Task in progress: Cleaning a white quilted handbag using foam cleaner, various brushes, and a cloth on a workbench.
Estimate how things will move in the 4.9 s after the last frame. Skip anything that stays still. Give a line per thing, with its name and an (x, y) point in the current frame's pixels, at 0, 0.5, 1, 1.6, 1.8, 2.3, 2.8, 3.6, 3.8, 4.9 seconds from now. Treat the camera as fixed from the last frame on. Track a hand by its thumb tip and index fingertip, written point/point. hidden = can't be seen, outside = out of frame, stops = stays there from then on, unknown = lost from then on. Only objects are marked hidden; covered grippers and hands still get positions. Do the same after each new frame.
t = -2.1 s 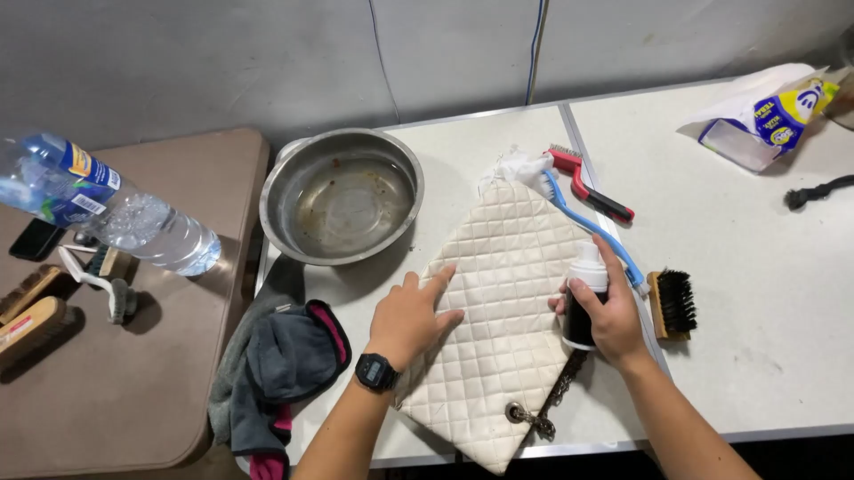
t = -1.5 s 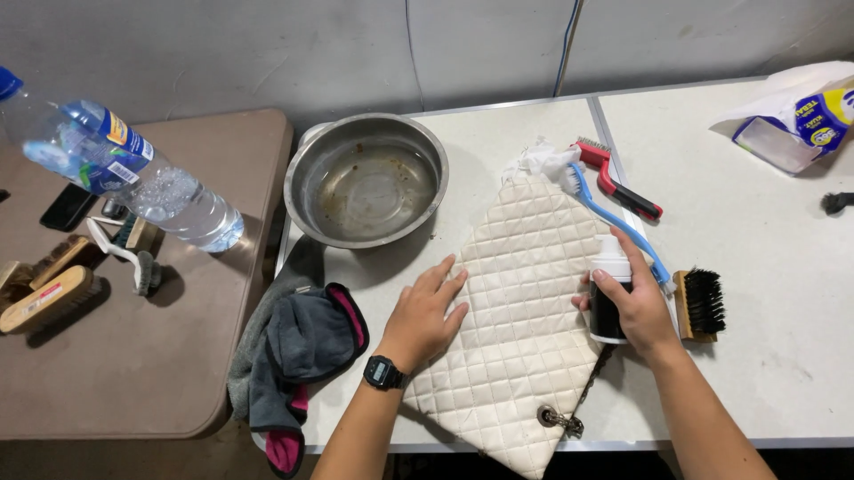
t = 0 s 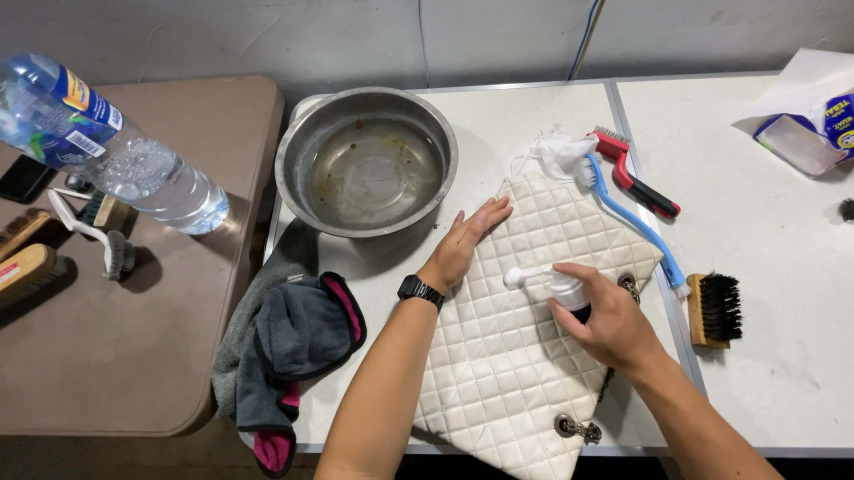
black foam cleaner bottle with white pump: (571, 295) (597, 268) (797, 216) (798, 247) stops
wooden block brush with black bristles: (713, 311) (713, 311) (713, 311) (713, 311) (714, 310) (727, 308) (723, 339) (381, 156) (381, 166) (368, 146)
left hand: (481, 212)/(515, 209) (491, 218)/(516, 208) (496, 235)/(515, 210) (484, 246)/(499, 219) (483, 244)/(496, 217) (484, 245)/(498, 218) (487, 246)/(500, 218) (496, 246)/(508, 239) (500, 251)/(507, 261) (478, 254)/(503, 222)
right hand: (553, 307)/(557, 264) (575, 275)/(585, 229) (771, 218)/outside (755, 331)/(812, 279) (698, 359)/(739, 257) (691, 337)/(764, 258) (727, 350)/(709, 303) (394, 176)/(387, 142) (392, 188)/(387, 153) (397, 152)/(376, 162)

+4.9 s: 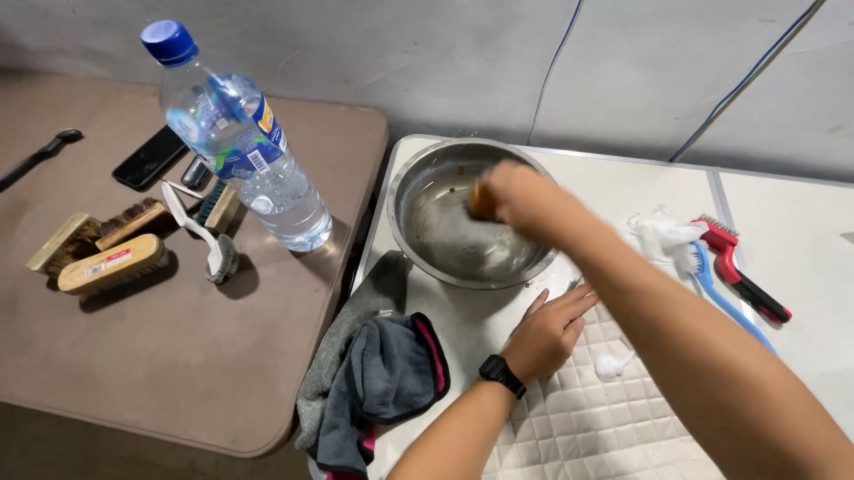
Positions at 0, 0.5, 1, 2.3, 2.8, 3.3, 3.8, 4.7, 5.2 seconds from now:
wooden block brush with black bristles: (486, 200) (683, 232) (611, 385) (603, 379) (612, 331) (577, 362) (592, 329) (629, 263) (585, 433)
left hand: (573, 321)/(603, 293) (587, 315)/(598, 293) (577, 317)/(600, 293) (565, 316)/(592, 299) (565, 316)/(589, 292) (565, 309)/(587, 290) (558, 303)/(569, 280) outside/(508, 413) (506, 452)/(510, 415)
right hand: (508, 209)/(482, 214) (724, 218)/(671, 210) (578, 423)/(582, 376) (579, 393)/(594, 389) (590, 353)/(600, 339) (553, 379)/(549, 356) (569, 355)/(579, 335) (602, 274)/(617, 257) (570, 470)/(570, 455)

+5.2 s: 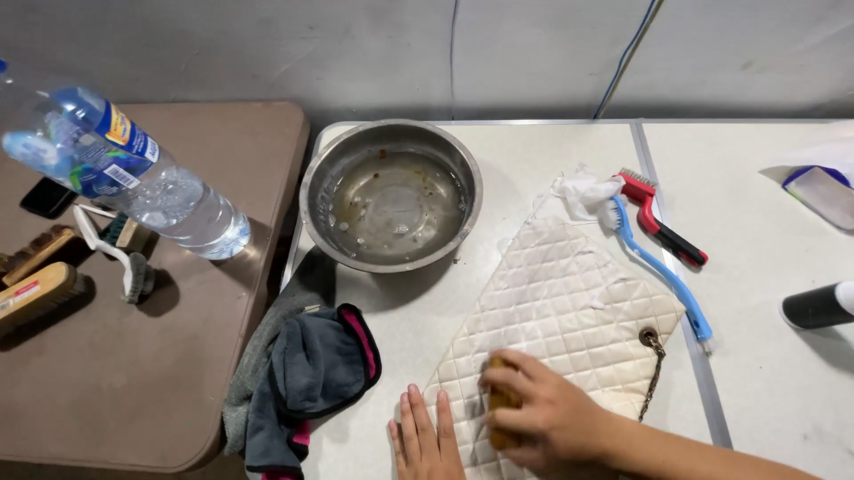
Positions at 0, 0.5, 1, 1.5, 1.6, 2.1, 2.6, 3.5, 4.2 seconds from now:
wooden block brush with black bristles: (504, 401) (609, 280) (544, 443) (629, 306) (595, 375) (600, 422) (635, 394) (518, 398) (569, 256)
left hand: (438, 428)/(441, 391) outside/(435, 393) (515, 478)/(436, 390) (513, 473)/(436, 387) (515, 479)/(437, 390) (514, 479)/(436, 390) (509, 474)/(436, 388) (463, 439)/(441, 396) (472, 444)/(428, 388)
right hand: (494, 437)/(492, 424) (586, 289)/(600, 274) (532, 477)/(532, 454) (608, 317)/(626, 306) (573, 396)/(591, 387) (577, 448)/(580, 422) (609, 406)/(623, 393) (514, 441)/(507, 425) (547, 263)/(554, 254)

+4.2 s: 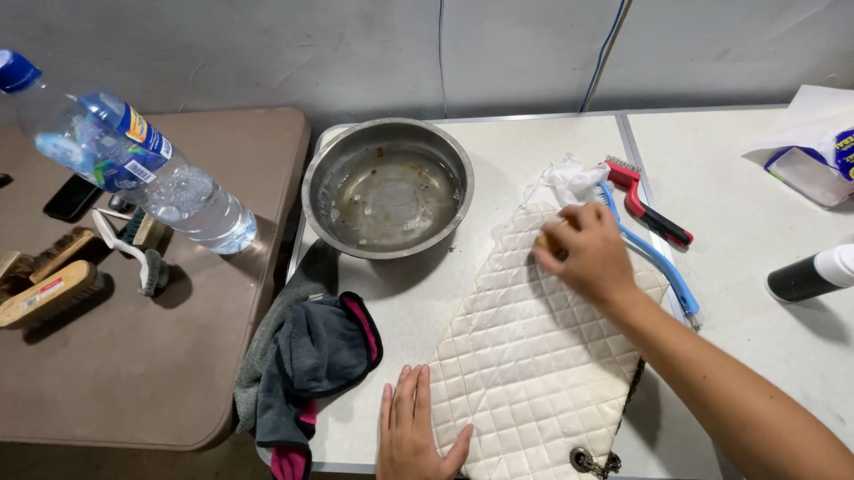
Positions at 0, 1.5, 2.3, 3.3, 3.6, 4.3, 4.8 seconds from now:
wooden block brush with black bristles: (556, 240) (512, 381) (575, 356) (409, 201) (409, 174) (548, 298) (526, 412)
left hand: (470, 424)/(426, 370) (484, 443)/(425, 367) (486, 444)/(423, 365) (497, 446)/(432, 362) (495, 444)/(430, 364) (489, 434)/(429, 361) (405, 385)/(412, 355)
right hand: (536, 248)/(543, 240) (499, 421)/(494, 397) (548, 374)/(563, 364) (397, 217)/(404, 202) (391, 185)/(397, 169) (533, 321)/(535, 302) (518, 435)/(507, 385)

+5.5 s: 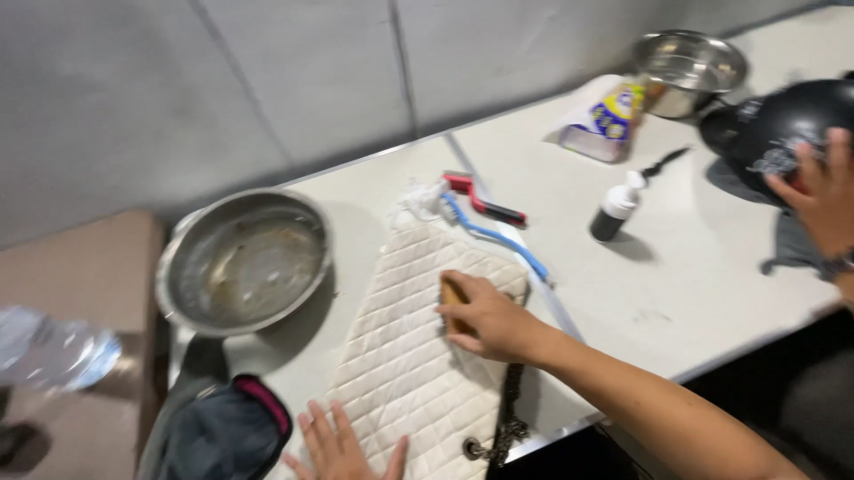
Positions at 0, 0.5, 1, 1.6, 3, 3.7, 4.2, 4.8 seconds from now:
wooden block brush with black bristles: (455, 307) (412, 303) (410, 285) (382, 300) (399, 274) (404, 237) (374, 303) (380, 268)
left hand: (407, 438)/(332, 404) (410, 431)/(337, 401) (420, 433)/(336, 402) stops
right hand: (446, 336)/(439, 315) (408, 324)/(396, 301) (407, 302)/(398, 281) (384, 311)/(381, 305) (392, 274)/(398, 284) (404, 249)/(393, 230) (374, 314)/(359, 299) (375, 288)/(377, 275)

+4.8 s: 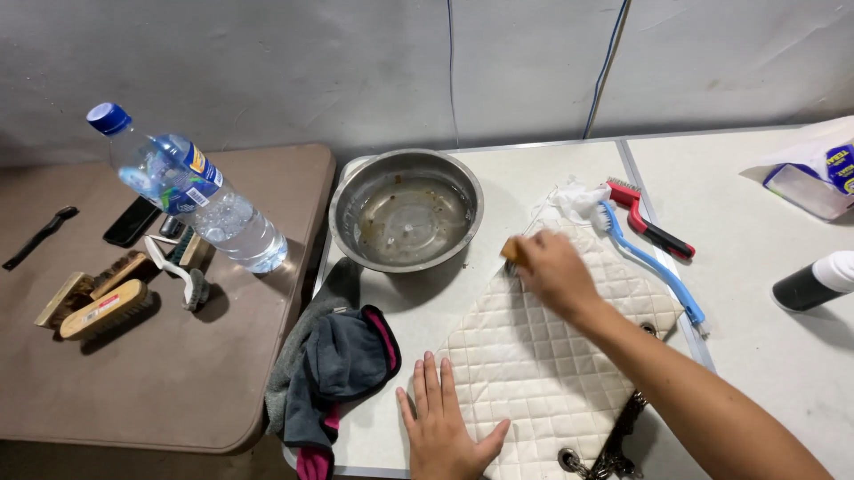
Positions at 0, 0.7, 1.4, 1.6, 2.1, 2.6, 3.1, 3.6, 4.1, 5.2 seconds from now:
wooden block brush with black bristles: (518, 253) (524, 254) (478, 346) (526, 247) (543, 278) (567, 307) (562, 353) (571, 379) (552, 349) (591, 233)
right hand: (507, 271)/(512, 259) (518, 261)/(522, 262) (481, 354)/(469, 322) (514, 263)/(523, 258) (535, 294)/(537, 281) (560, 323)/(563, 313) (559, 367)/(558, 346) (580, 396)/(564, 364) (547, 335)/(554, 363) (585, 243)/(596, 214)

